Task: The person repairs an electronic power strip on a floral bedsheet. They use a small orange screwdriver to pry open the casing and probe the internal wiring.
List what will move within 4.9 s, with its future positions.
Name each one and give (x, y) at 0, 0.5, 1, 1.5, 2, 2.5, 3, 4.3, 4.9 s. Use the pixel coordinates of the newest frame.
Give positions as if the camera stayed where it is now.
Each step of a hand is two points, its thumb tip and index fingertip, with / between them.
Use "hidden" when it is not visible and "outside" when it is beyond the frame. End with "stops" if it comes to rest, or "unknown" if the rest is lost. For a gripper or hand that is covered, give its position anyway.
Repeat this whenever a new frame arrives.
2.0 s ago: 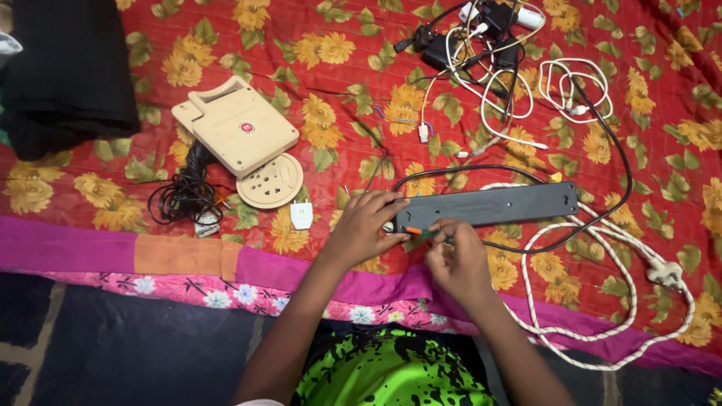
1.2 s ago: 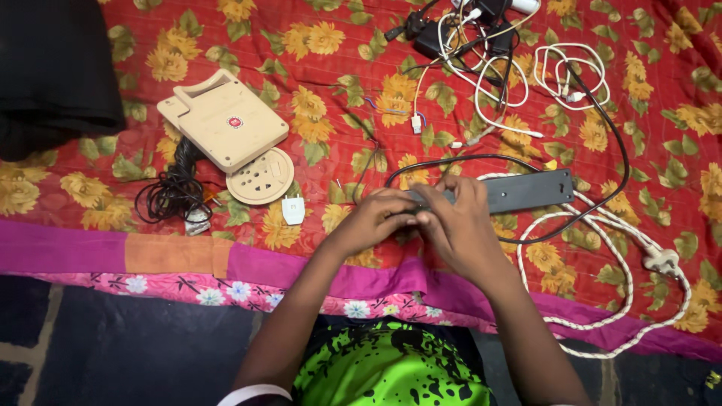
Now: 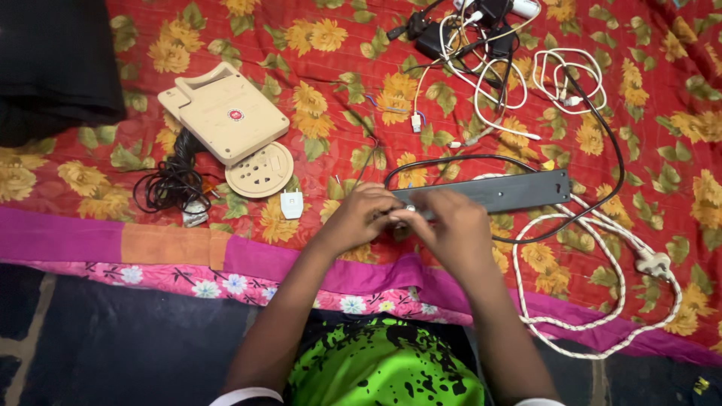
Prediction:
left hand: (394, 218)/(400, 207) (397, 221)/(406, 200) (401, 222)/(408, 206) (405, 220)/(406, 206) (398, 230)/(400, 227) (407, 232)/(405, 207) (405, 228)/(405, 213) (409, 230)/(416, 208) (411, 226)/(419, 210)
right hand: (397, 214)/(415, 197) (415, 226)/(402, 204) (405, 223)/(424, 224) (406, 205)/(428, 219) (423, 233)/(406, 212) (422, 230)/(409, 214) (416, 218)/(433, 210) (428, 212)/(422, 192) (429, 217)/(427, 191)

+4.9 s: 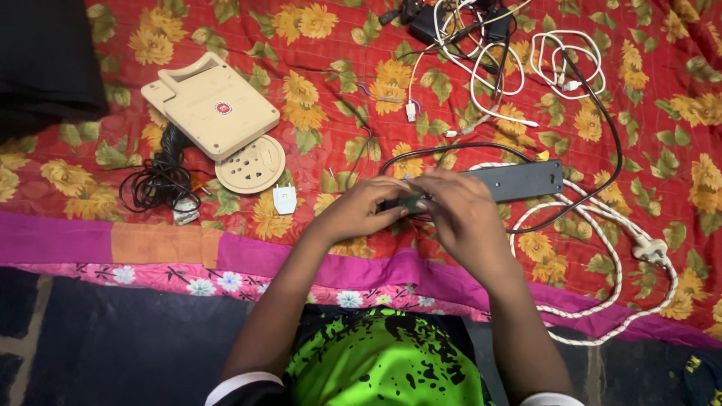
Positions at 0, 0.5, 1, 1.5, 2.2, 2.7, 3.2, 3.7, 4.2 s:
orange and green screwdriver: (411, 203) (409, 196) (403, 190) (390, 191) (408, 190) stops
left hand: (405, 215)/(413, 198) (407, 212)/(407, 192) (401, 208)/(399, 188) (393, 205)/(397, 195) (397, 209)/(401, 191) (399, 209)/(393, 190) (397, 210)/(403, 192) (402, 207)/(405, 185) (401, 209)/(412, 177)
right hand: (424, 206)/(421, 178) (634, 337)/(675, 335) unknown

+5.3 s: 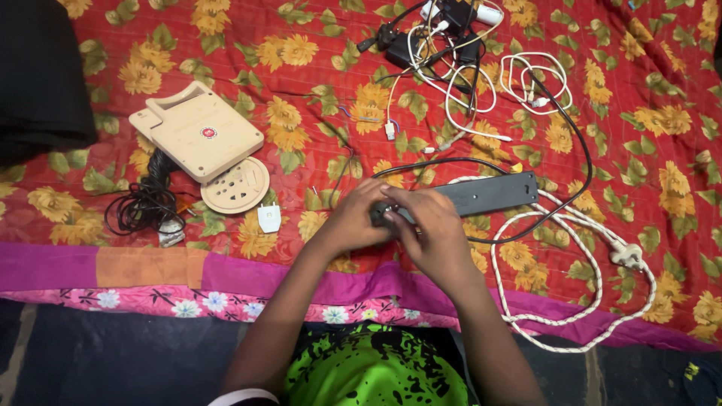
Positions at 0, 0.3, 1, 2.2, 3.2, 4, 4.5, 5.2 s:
dark grey power strip: (453, 198) (453, 198) (453, 198) (462, 175) (460, 175) (459, 178) (458, 171) (451, 170)
orange and green screwdriver: (389, 211) (386, 214) (379, 209) (485, 187) (482, 198) (481, 200) (454, 174) (403, 155)
left hand: (395, 228)/(397, 195) (382, 225)/(387, 208) (389, 222)/(384, 200) (369, 170)/(370, 170) (366, 174)/(367, 171) (367, 166)/(367, 163) (369, 188)/(362, 173) (372, 192)/(363, 163)
right hand: (394, 217)/(390, 191) (398, 222)/(389, 190) (384, 219)/(393, 203) (414, 197)/(430, 150) (415, 193)/(436, 152) (415, 192)/(436, 151) (424, 174)/(441, 166) (441, 129)/(428, 138)

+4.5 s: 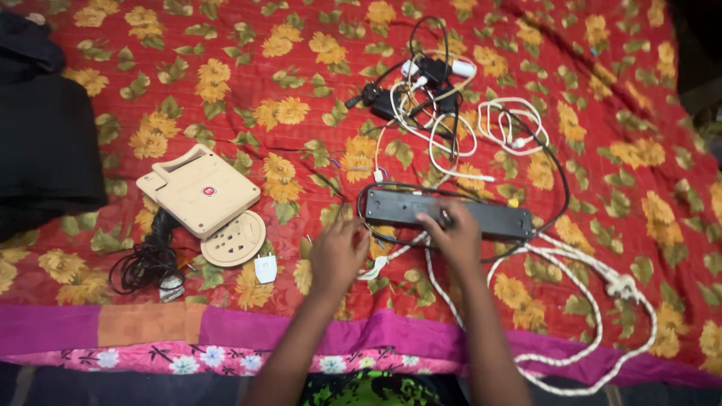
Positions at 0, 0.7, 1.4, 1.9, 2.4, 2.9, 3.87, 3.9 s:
orange and green screwdriver: (446, 218) (396, 202) (375, 191) (371, 189) (375, 192) (377, 189) (355, 180) (348, 179)
left hand: (367, 235)/(360, 221) (370, 238)/(360, 212) (367, 235)/(359, 215) (373, 196)/(374, 178) (379, 203)/(383, 188) (379, 199)/(383, 180) (369, 190)/(360, 175) (364, 187)/(354, 172)
right hand: (418, 219)/(433, 210) (428, 178)/(418, 187) (378, 174)/(387, 177) (376, 188)/(373, 177) (387, 193)/(373, 182) (380, 193)/(380, 156) (386, 201)/(386, 191) (385, 206)/(383, 198)

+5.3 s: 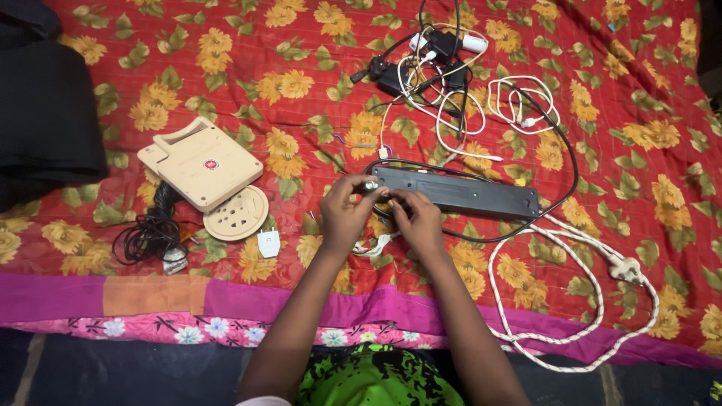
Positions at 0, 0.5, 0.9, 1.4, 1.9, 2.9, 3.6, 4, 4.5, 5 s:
dark grey power strip: (456, 193) (456, 193) (456, 193) (456, 193) (456, 193) (456, 193) (457, 195) (455, 201) (469, 216) (470, 218)
orange and green screwdriver: (370, 189) (396, 223) (397, 225) (391, 231) (387, 231) (389, 234) (430, 254) (444, 291) (414, 251) (414, 245)
left hand: (382, 188)/(372, 179) (402, 236)/(404, 232) (398, 244)/(401, 240) (360, 215)/(365, 207) (377, 195)/(372, 191) (303, 209)/(295, 205) (387, 210)/(366, 165) (389, 215)/(374, 177) (414, 243)/(390, 209) (412, 245)/(393, 212)
right hand: (391, 202)/(394, 193) (412, 201)/(397, 204) (399, 213)/(391, 212) (394, 218)/(388, 216) (389, 223)/(389, 217) (393, 221)/(391, 216) (444, 239)/(421, 228) (447, 302)/(441, 278) (416, 262)/(418, 246) (416, 247)/(419, 249)

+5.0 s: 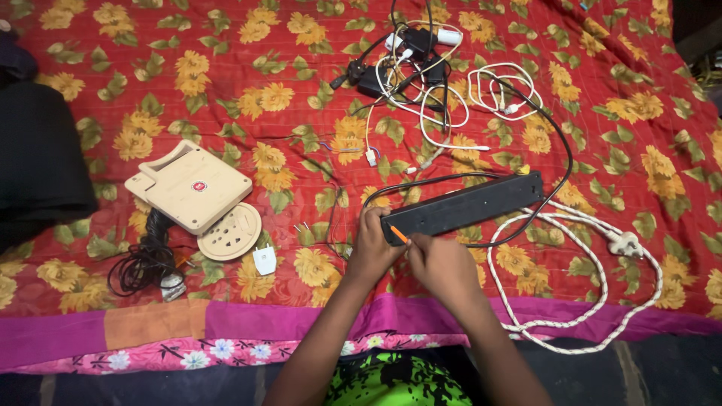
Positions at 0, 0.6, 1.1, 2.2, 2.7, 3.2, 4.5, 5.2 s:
orange and green screwdriver: (408, 242) (397, 228) (394, 226) hidden (473, 286) (455, 233) (430, 239) (433, 231)
left hand: (408, 242)/(385, 212) (409, 243)/(382, 214) (411, 243)/(384, 215) (378, 221)/(381, 203) (418, 278)/(392, 236) (421, 262)/(398, 213) (414, 255)/(398, 213) (417, 256)/(399, 213)
right hand: (410, 245)/(414, 246) (410, 232)/(415, 231) (415, 239)/(418, 238) (386, 210)/(384, 209) (478, 294)/(488, 280) (456, 234)/(475, 225) (423, 244)/(443, 231) (426, 236)/(445, 224)

